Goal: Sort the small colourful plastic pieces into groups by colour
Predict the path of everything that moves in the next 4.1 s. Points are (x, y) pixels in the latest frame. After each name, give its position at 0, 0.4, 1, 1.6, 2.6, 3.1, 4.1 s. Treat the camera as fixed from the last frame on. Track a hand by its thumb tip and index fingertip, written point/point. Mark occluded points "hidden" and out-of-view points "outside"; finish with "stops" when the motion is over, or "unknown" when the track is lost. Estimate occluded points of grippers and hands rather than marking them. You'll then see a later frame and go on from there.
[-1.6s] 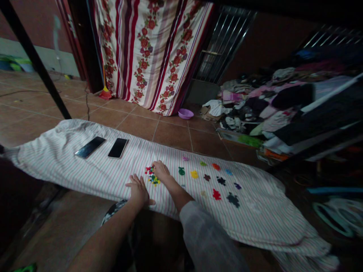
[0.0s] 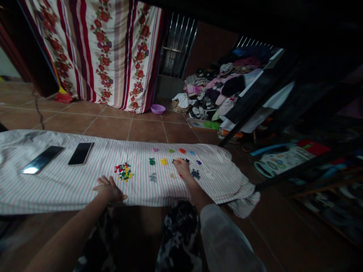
right hand: (175, 162)/(173, 162) (179, 164)/(177, 164) (179, 164)/(177, 162) (160, 163)/(156, 162) (127, 163)/(124, 164) (122, 166)/(119, 167) (126, 162)/(119, 159)

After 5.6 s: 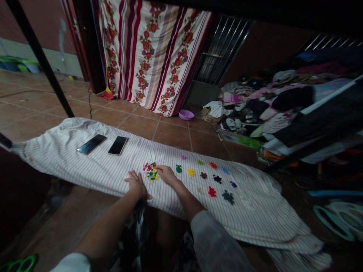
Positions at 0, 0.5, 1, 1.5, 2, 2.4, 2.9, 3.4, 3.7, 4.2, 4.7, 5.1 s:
small brown plastic piece: hidden (154, 165) (152, 163) (152, 163) (155, 163) (161, 167) (197, 172) (208, 177) (207, 176) (207, 177) hidden hidden
right hand: (159, 171)/(153, 169) (156, 165)/(153, 165) (154, 164)/(152, 165) (155, 165)/(153, 165) (158, 167)/(155, 165) (163, 170)/(160, 168) (198, 176)/(194, 172) (211, 181)/(206, 178) (209, 181)/(204, 176) (209, 181)/(203, 176) (210, 180)/(205, 176) (190, 174)/(184, 171)

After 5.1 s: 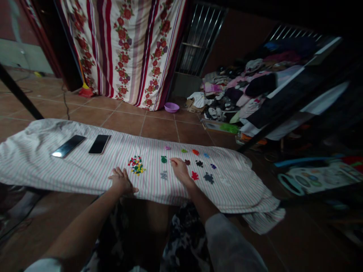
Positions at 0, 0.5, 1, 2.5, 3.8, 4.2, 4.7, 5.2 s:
small green plastic piece: hidden hidden hidden hidden hidden (140, 165) (140, 163) (149, 168)
right hand: (174, 163)/(169, 161) (137, 178)/(131, 175) (141, 169)/(135, 165) (144, 171)/(138, 168) (141, 167)/(137, 166) (140, 166)/(139, 166) (140, 165)/(138, 163) (149, 170)/(147, 168)

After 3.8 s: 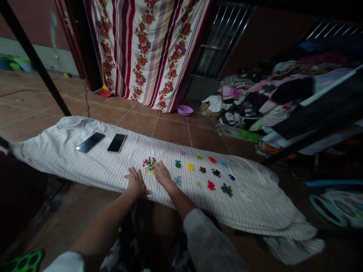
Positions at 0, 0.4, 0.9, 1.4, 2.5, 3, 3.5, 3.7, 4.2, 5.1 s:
small green plastic piece: hidden (153, 167) (154, 165) (164, 172) (185, 165) (181, 162) (179, 162) (179, 162) (180, 162) hidden
left hand: (151, 190)/(139, 170) (153, 191)/(139, 170) (152, 191)/(139, 170) (150, 190)/(138, 172) (137, 169)/(135, 168) (136, 169)/(133, 164) stops
right hand: (155, 170)/(151, 169) (154, 169)/(152, 168) (154, 168)/(153, 166) (163, 174)/(162, 172) (186, 168)/(183, 165) (184, 166)/(180, 163) (183, 163)/(178, 162) (183, 163)/(179, 162) (185, 165)/(180, 161) (180, 164)/(174, 161)

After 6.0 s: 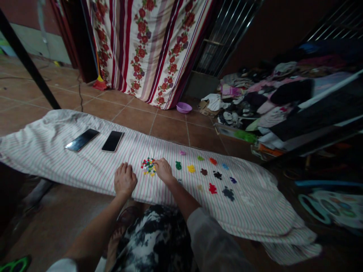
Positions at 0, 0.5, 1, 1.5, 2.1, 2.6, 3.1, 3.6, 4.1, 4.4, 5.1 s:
small purple plastic piece: hidden hidden (155, 162) (160, 167) (165, 169) (173, 172) (201, 175) (235, 182) (233, 181) (235, 181) hidden
right hand: (156, 164)/(152, 164) (155, 163)/(153, 164) (157, 164)/(156, 163) (161, 165)/(160, 165) (165, 168)/(164, 166) (171, 172)/(171, 170) (203, 177)/(200, 175) (237, 185)/(234, 182) (235, 185)/(233, 182) (235, 186)/(236, 184) (252, 199)/(247, 195)

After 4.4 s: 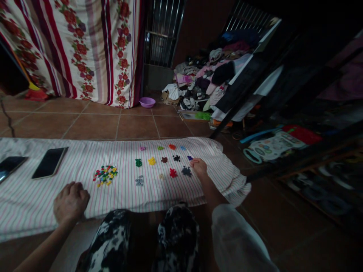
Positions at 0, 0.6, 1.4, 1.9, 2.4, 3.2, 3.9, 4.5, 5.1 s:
right hand: (191, 162)/(192, 160) (203, 168)/(200, 166) (200, 169)/(197, 168) (206, 174)/(201, 169) (206, 176)/(203, 169) (200, 173)/(197, 170) (201, 169)/(199, 169) (157, 163)/(155, 161) (110, 176)/(106, 177)

